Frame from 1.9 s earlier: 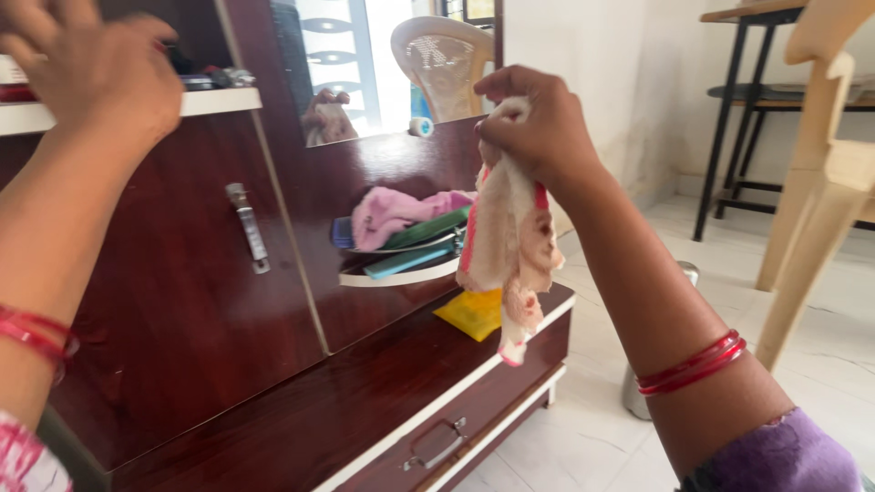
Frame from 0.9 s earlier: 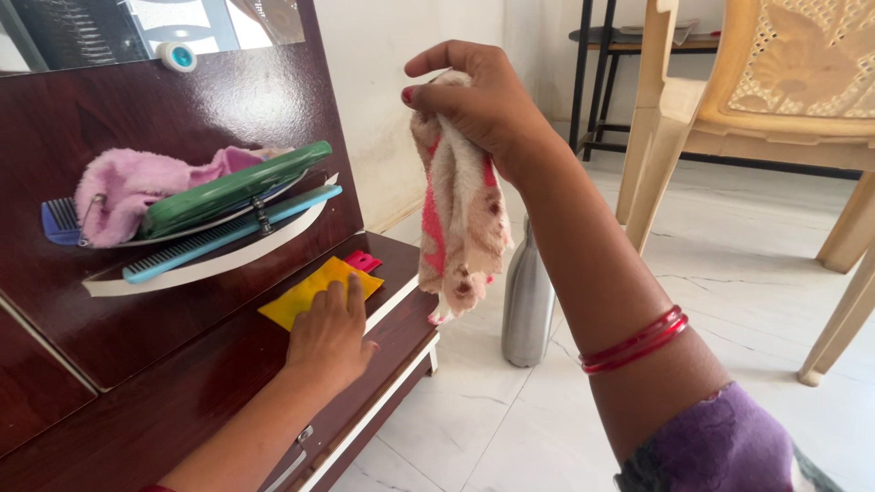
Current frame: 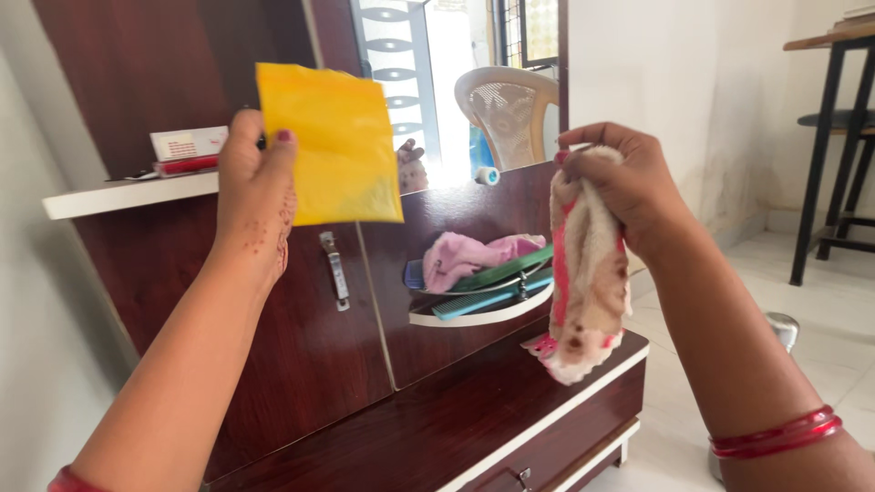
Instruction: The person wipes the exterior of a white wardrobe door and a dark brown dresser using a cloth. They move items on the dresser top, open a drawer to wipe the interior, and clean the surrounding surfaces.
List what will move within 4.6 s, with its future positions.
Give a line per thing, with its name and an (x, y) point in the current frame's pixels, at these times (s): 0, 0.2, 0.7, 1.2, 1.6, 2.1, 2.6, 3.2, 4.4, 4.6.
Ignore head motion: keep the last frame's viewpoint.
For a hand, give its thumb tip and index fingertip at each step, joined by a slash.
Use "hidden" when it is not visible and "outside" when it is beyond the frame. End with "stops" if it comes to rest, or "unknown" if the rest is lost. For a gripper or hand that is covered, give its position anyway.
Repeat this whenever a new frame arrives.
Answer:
white and pink cleaning cloth: (585, 271) (582, 282) (594, 272) (660, 413) outside outside outside outside outside outside
yellow plastic pouch: (331, 144) (258, 100) (274, 94) (380, 207) (490, 325) (469, 329) (532, 359) (565, 491) (554, 474) (554, 474)
dark brown drawer with metal handle: (526, 471) (526, 471) (526, 471) (526, 471) (526, 471) (494, 491) outside outside outside outside
bright pink comb: (571, 339) (571, 339) (571, 339) (571, 339) (571, 339) (571, 339) (571, 339) (571, 339) (585, 318) (496, 179)
left hand: (291, 135)/(295, 134) (210, 98)/(208, 94) (260, 116)/(249, 74) unknown
right hand: (567, 164)/(563, 143) (558, 174)/(555, 157) (573, 167)/(571, 152) (562, 356)/(541, 348) (539, 485)/(507, 437) outside/(499, 479) outside (598, 490)/(599, 470) (577, 467)/(585, 460) (581, 471)/(589, 464)

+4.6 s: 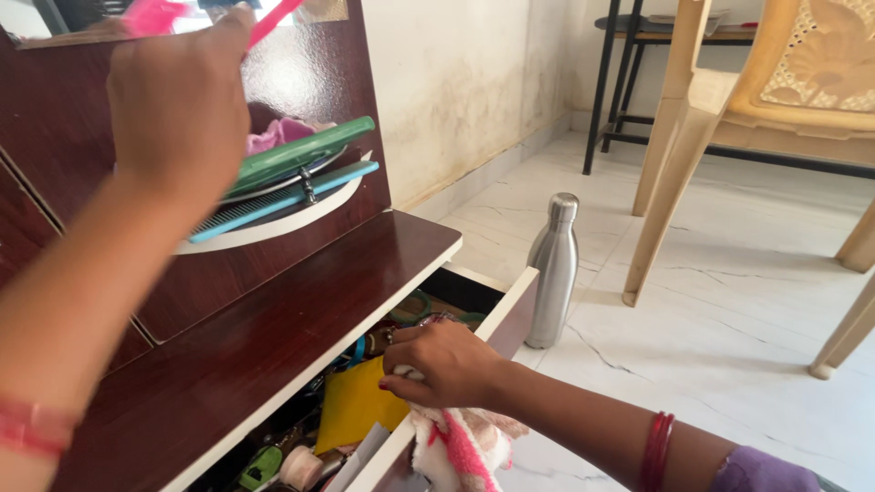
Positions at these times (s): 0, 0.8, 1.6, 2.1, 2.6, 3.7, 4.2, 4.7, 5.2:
white and pink cleaning cloth: (462, 443) (366, 429) (128, 353) (249, 292) (135, 426) outside (356, 234) (310, 298) (340, 258)
dark brown drawer with metal handle: (410, 458) (298, 461) (312, 428) stops
left hand: (226, 78)/(246, 52) (70, 160)/(64, 137) outside unknown
right hand: (388, 389)/(398, 378) (306, 414)/(311, 373) (108, 263)/(163, 201) (233, 343)/(236, 285) (131, 423)/(149, 392) outside (352, 251)/(358, 228) (293, 335)/(301, 293) (332, 285)/(347, 240)

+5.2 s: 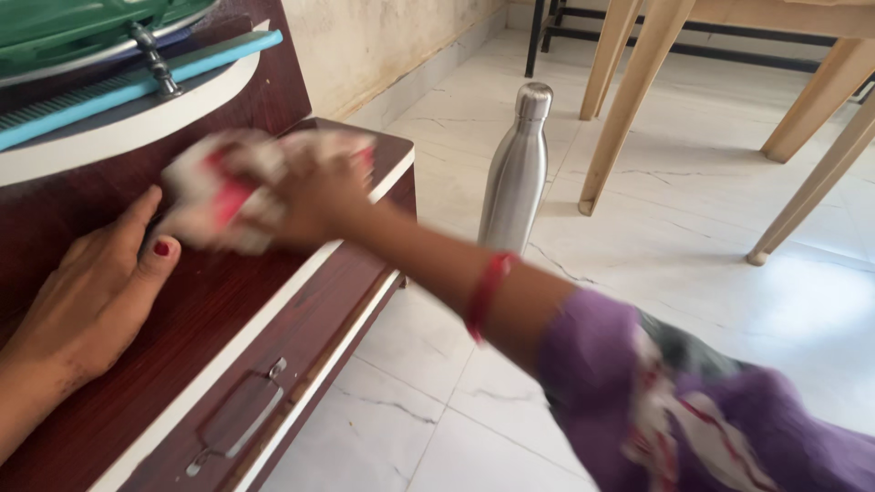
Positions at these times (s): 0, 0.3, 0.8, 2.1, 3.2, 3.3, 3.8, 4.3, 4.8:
white and pink cleaning cloth: (246, 184) (221, 239) (318, 121) outside outside outside outside (289, 210) (243, 151)
left hand: (174, 246)/(138, 200) (149, 244)/(141, 200) (189, 252)/(175, 228) outside outside/(5, 311) outside/(9, 317) (56, 350)/(71, 296) outside (79, 183)/(32, 114)
right hand: (239, 223)/(254, 160) (164, 304)/(178, 228) (314, 132)/(342, 97) outside outside outside outside (307, 217)/(307, 192) (272, 145)/(270, 124)

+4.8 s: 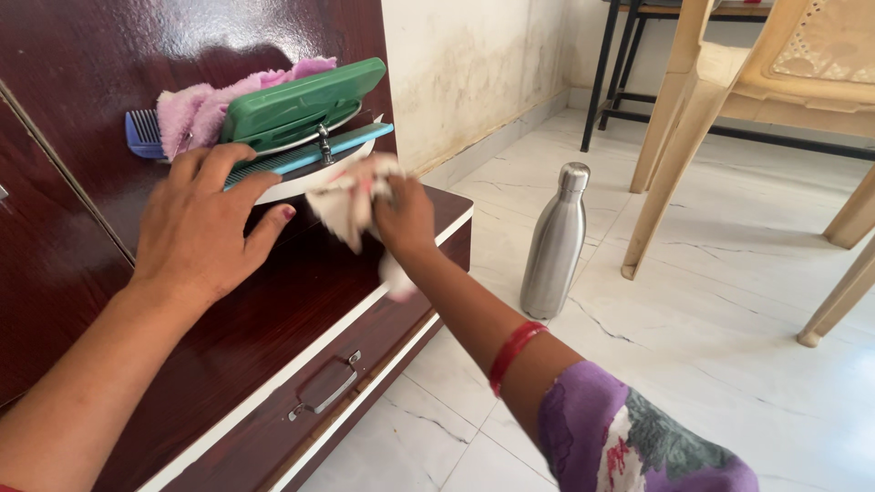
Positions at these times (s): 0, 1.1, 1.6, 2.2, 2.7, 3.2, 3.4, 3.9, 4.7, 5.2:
white and pink cleaning cloth: (355, 202) (355, 191) (357, 182) (352, 182) (363, 154) (271, 199) (240, 219) (254, 224) (234, 218) (225, 217)
long light blue comb: (304, 157) (281, 148) (273, 151) (213, 172) (204, 170) (187, 172) hidden hidden hidden hidden
flat green plastic tray: (304, 102) (304, 102) (317, 103) (323, 122) (325, 120) (302, 117) (302, 117) (316, 115) (319, 125) (315, 123)
fluffy light pink cloth: (212, 109) (212, 109) (228, 108) (236, 115) (237, 111) (217, 107) (217, 107) (231, 113) stops
left hand: (283, 214)/(268, 176) (213, 180)/(194, 180) (216, 175)/(193, 185) (215, 177)/(193, 175) (208, 173)/(187, 176) (196, 174)/(171, 166) (196, 172)/(173, 164) (197, 174)/(176, 169) (188, 182)/(177, 166) (182, 184)/(176, 170)
right hand: (375, 200)/(375, 186) (368, 183)/(371, 160) (354, 142)/(350, 133) (347, 152)/(341, 130) (340, 159)/(341, 120) (276, 224)/(283, 188) (235, 217)/(250, 172) (244, 216)/(280, 165) (217, 277)/(234, 188) (219, 279)/(245, 190)

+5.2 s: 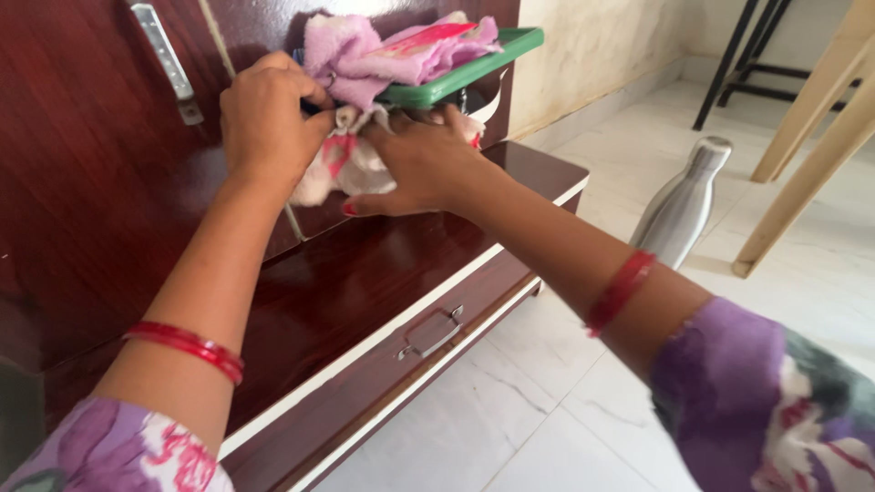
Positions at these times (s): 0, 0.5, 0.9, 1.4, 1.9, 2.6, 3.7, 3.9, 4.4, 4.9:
white and pink cleaning cloth: (362, 157) (363, 170) (373, 151) (413, 224) (459, 149) (341, 299) (288, 311) (390, 251) (431, 229) (340, 290)
long light blue comb: hidden hidden hidden (349, 109) (397, 110) (437, 109) (415, 118) stops
fluffy light pink cloth: (383, 55) (369, 68) stops
left hand: (329, 122)/(327, 107) (330, 121)/(324, 107) (333, 115)/(324, 101) (330, 118)/(324, 110) (358, 141)/(346, 131) (371, 141)/(365, 127) (228, 147)/(228, 149) (217, 144)/(212, 150) (259, 315)/(242, 302) (189, 329)/(159, 309)
right hand: (355, 214)/(379, 134) (359, 222)/(368, 122) (329, 225)/(351, 143) (484, 198)/(486, 197) (481, 129)/(485, 111) (366, 319)/(344, 295) (296, 345)/(296, 299) (395, 277)/(405, 253) (441, 251)/(447, 229) (352, 318)/(348, 275)

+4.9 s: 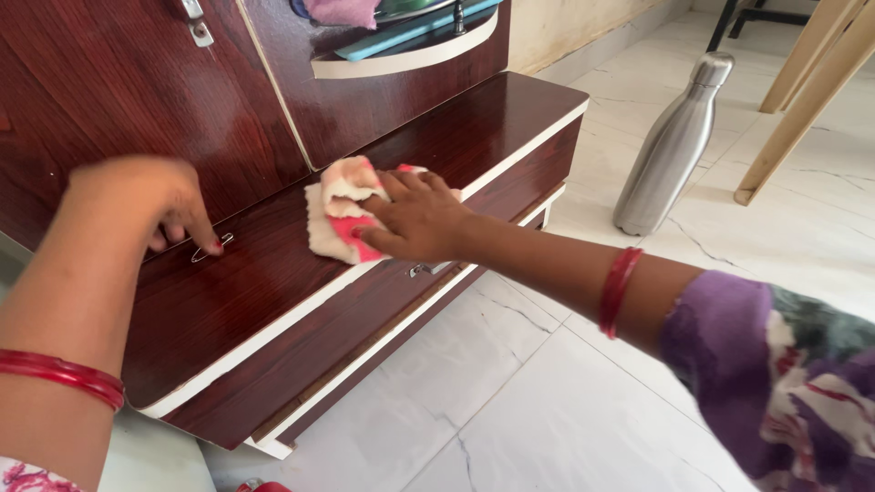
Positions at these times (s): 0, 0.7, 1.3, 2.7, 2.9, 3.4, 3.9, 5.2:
white and pink cleaning cloth: (353, 209) (327, 205) (284, 249) outside outside outside outside outside
metal safety pin: (212, 247) (241, 236) (258, 146) hidden hidden hidden hidden hidden
left hand: (216, 250)/(185, 234) (221, 250)/(228, 235) (214, 163)/(216, 160) outside outside outside unknown
right hand: (366, 233)/(359, 197) (325, 234)/(334, 195) (288, 277)/(296, 239) outside outside outside unknown

